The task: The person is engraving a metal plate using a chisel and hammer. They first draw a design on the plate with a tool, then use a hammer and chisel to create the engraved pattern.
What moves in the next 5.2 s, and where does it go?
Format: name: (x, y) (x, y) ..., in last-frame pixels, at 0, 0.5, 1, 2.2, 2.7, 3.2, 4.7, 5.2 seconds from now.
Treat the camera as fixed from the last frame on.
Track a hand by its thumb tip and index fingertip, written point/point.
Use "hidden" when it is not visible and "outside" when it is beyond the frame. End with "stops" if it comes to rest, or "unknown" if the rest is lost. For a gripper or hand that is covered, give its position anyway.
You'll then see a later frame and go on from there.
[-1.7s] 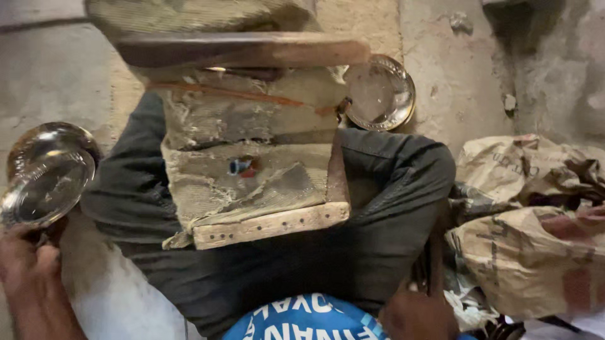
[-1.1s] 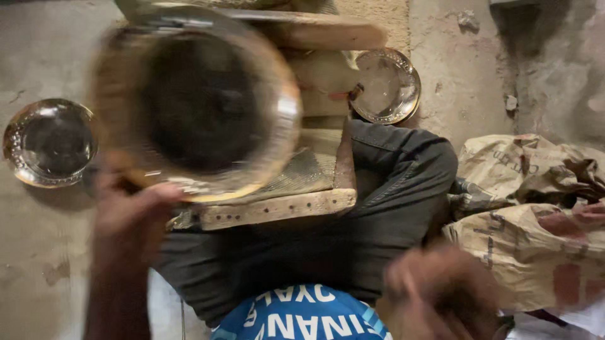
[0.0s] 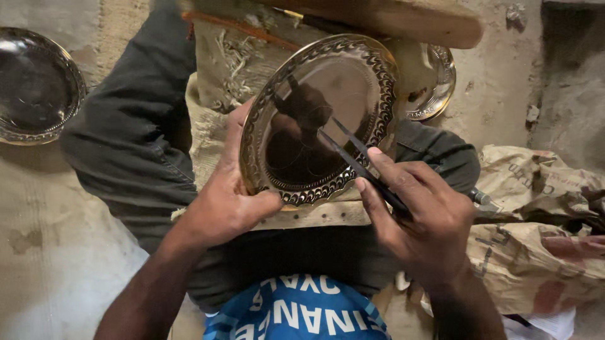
shiny metal plate: (320, 120) (321, 121) (322, 122) (319, 117) (319, 114) (320, 114) (407, 156) (485, 85)
black metal divider compass: (367, 168) (368, 166) (368, 167) (341, 115) (358, 120) (344, 127) (467, 126) (506, 99)
left hand: (280, 197)/(266, 94) (280, 198)/(266, 93) (281, 197)/(266, 95) (282, 182)/(271, 85) (284, 172)/(266, 77) (287, 169)/(259, 71) (281, 194)/(287, 113) (21, 136)/outside
right hand: (363, 183)/(376, 148) (365, 182)/(377, 147) (367, 181)/(375, 147) (380, 129)/(381, 105) (374, 111)/(392, 128) (381, 166)/(341, 127) (415, 155)/(420, 143) (479, 87)/(482, 104)

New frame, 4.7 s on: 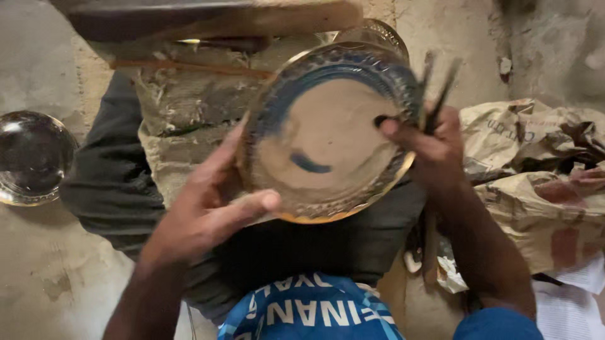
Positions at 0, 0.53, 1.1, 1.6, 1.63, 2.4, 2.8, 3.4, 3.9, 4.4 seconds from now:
shiny metal plate: (331, 135) (424, 52) (364, 61) stops
shiny metal plate: (28, 158) (28, 158) (31, 168) hidden hidden (277, 123) (298, 126) (306, 127) stops
black metal divider compass: (435, 94) (483, 58) (468, 72) (465, 84) (462, 83) (358, 161) (354, 154) (360, 152) stops
left hand: (257, 199)/(248, 125) (49, 201)/(10, 197) (38, 182)/outside (20, 223)/outside (20, 223)/outside (261, 197)/(222, 97) (275, 203)/(240, 102) (281, 207)/(240, 100) stops
right hand: (392, 136)/(396, 123) (453, 54)/(461, 70) (443, 76)/(455, 66) (451, 103)/(463, 68) (451, 104)/(463, 66) (361, 177)/(361, 142) (361, 168)/(357, 132) (368, 166)/(364, 130) stops

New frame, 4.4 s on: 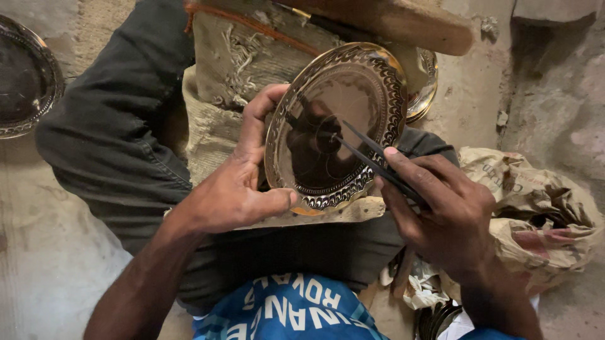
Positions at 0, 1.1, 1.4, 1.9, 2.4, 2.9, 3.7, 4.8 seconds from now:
black metal divider compass: (379, 166) (381, 167) (381, 166) (377, 157) (372, 140) (370, 137) (369, 138) (378, 122)
left hand: (293, 200)/(278, 81) (294, 200)/(279, 81) (296, 199)/(277, 81) (292, 196)/(283, 81) (302, 187)/(280, 76) (296, 175)/(280, 77) (300, 169)/(283, 68) (309, 156)/(297, 55)
right hand: (381, 181)/(391, 146) (381, 182)/(389, 148) (382, 182)/(390, 147) (385, 178)/(388, 141) (395, 163)/(367, 138) (383, 163)/(367, 134) (366, 167)/(378, 131) (383, 137)/(368, 118)

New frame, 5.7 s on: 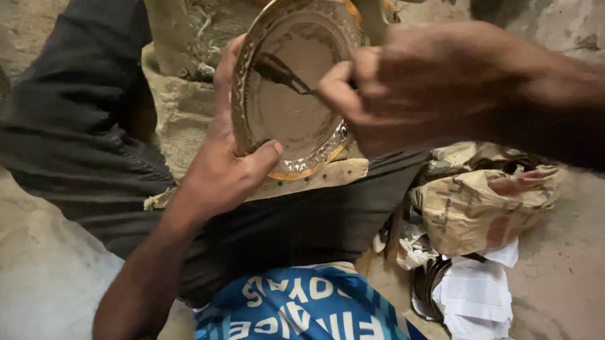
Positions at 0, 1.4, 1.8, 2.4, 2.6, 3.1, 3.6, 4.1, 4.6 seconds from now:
shiny metal plate: (298, 87) (428, 48) (389, 44) stops
shiny metal plate: outside outside outside hidden hidden (296, 83) (297, 88) (303, 89) (304, 88)
black metal divider compass: (317, 93) (434, 70) (423, 72) (425, 100) (427, 97) (367, 147) (349, 129) (349, 126) (345, 120)
left hand: (273, 146)/(234, 41) outside outside unknown
right hand: (377, 105)/(404, 83) (413, 68)/(413, 76) (401, 74)/(408, 79) (410, 114)/(425, 83) (412, 121)/(430, 82) (365, 167)/(377, 134) (347, 147)/(353, 111) (351, 142)/(357, 108) (355, 141)/(353, 107)

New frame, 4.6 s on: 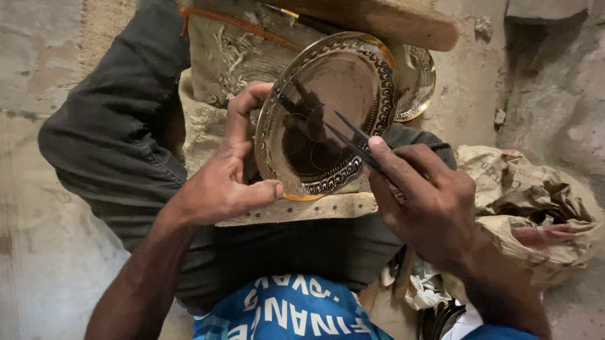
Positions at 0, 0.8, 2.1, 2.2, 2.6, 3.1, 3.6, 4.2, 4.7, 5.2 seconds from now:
black metal divider compass: (364, 149) (348, 136) (357, 128) (356, 125) (368, 129) (361, 149) (345, 116) (342, 134) (80, 240) (110, 263)
wooden mallet stick: (350, 15) (350, 15) (350, 15) (350, 15) (350, 15) (350, 15) (350, 15) (350, 15) (350, 15) outside
left hand: (278, 191)/(267, 86) (284, 194)/(277, 86) (294, 180)/(289, 76) (295, 180)/(291, 76) (295, 182)/(290, 77) (292, 183)/(282, 81) (283, 180)/(271, 86) (243, 162)/(226, 116) (76, 233)/(73, 227) (83, 226)/(63, 219)
right hand: (372, 170)/(373, 138) (383, 151)/(372, 134) (385, 158)/(361, 140) (392, 157)/(365, 134) (375, 148)/(360, 126) (385, 188)/(354, 140) (396, 132)/(441, 124) (342, 177)/(346, 131) (261, 221)/(247, 195) (375, 43)/(383, 7)

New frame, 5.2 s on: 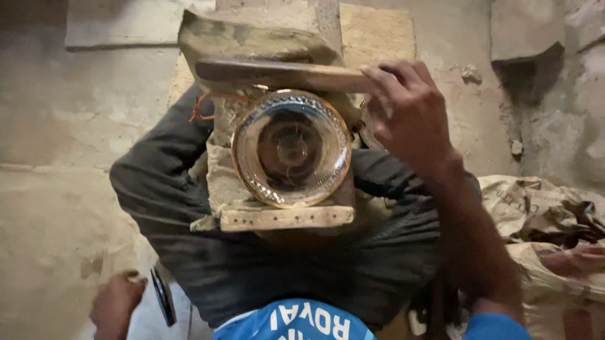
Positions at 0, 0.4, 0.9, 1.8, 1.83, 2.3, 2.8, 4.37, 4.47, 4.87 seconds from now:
wooden mallet stick: (295, 75) (315, 50) (432, 14) (387, 40) (392, 43) (388, 66) (387, 75) hidden hidden hidden
orange cord: (219, 96) (227, 99) (215, 96) (215, 96) (215, 96) (215, 96) (215, 96) (297, 124) (295, 132) (300, 141)
small steel chisel: hidden (284, 81) (284, 81) (265, 85) (264, 85) hidden hidden (229, 144) (221, 155) (225, 163)
left hand: (151, 269)/(138, 264) (204, 132)/(209, 112) (271, 72)/(290, 70) (323, 91)/(327, 73) (323, 91)/(326, 73) (326, 67)/(322, 54) outside (250, 157)/(252, 149) (244, 161)/(243, 154) (252, 168)/(248, 158)
right hand: (367, 100)/(366, 74) (376, 93)/(379, 67) (400, 66)/(414, 55) (375, 97)/(392, 76) (377, 101)/(395, 79) (368, 144)/(392, 119) (362, 138)/(384, 113) unknown

